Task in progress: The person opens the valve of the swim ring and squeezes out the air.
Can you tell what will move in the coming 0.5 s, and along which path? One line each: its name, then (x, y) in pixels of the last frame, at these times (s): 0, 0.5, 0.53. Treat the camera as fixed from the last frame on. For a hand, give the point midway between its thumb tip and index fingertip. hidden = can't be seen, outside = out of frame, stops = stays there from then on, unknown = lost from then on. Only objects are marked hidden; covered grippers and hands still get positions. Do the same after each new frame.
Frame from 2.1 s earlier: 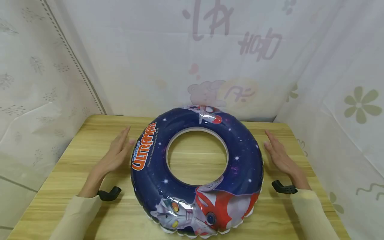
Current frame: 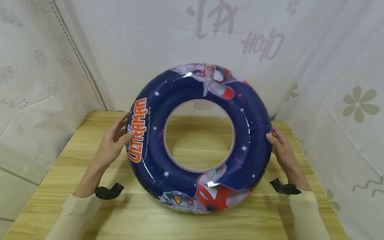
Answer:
blue and white inflatable swim ring: (199, 138) (201, 113) (201, 112)
left hand: (125, 123) (119, 113) (119, 113)
right hand: (262, 131) (272, 122) (272, 122)

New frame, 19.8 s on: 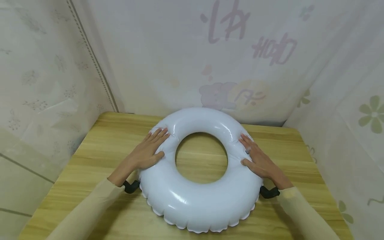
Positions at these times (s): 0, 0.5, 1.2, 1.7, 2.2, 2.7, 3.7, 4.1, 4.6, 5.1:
left hand: (161, 142) (160, 138) (180, 170) (182, 173) (182, 173) (178, 177) stops
right hand: (237, 149) (242, 144) (225, 167) (219, 171) (218, 172) (219, 176) stops

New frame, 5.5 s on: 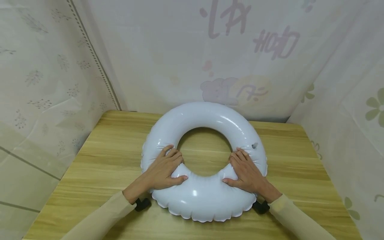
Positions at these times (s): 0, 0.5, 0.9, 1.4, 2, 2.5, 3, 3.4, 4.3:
left hand: (180, 173) (183, 173) (183, 171) (183, 172) (183, 171) (183, 171) (182, 171) (180, 167) (186, 126)
right hand: (222, 174) (220, 174) (219, 172) (219, 172) (218, 171) (218, 171) (218, 172) (219, 173) (217, 138)

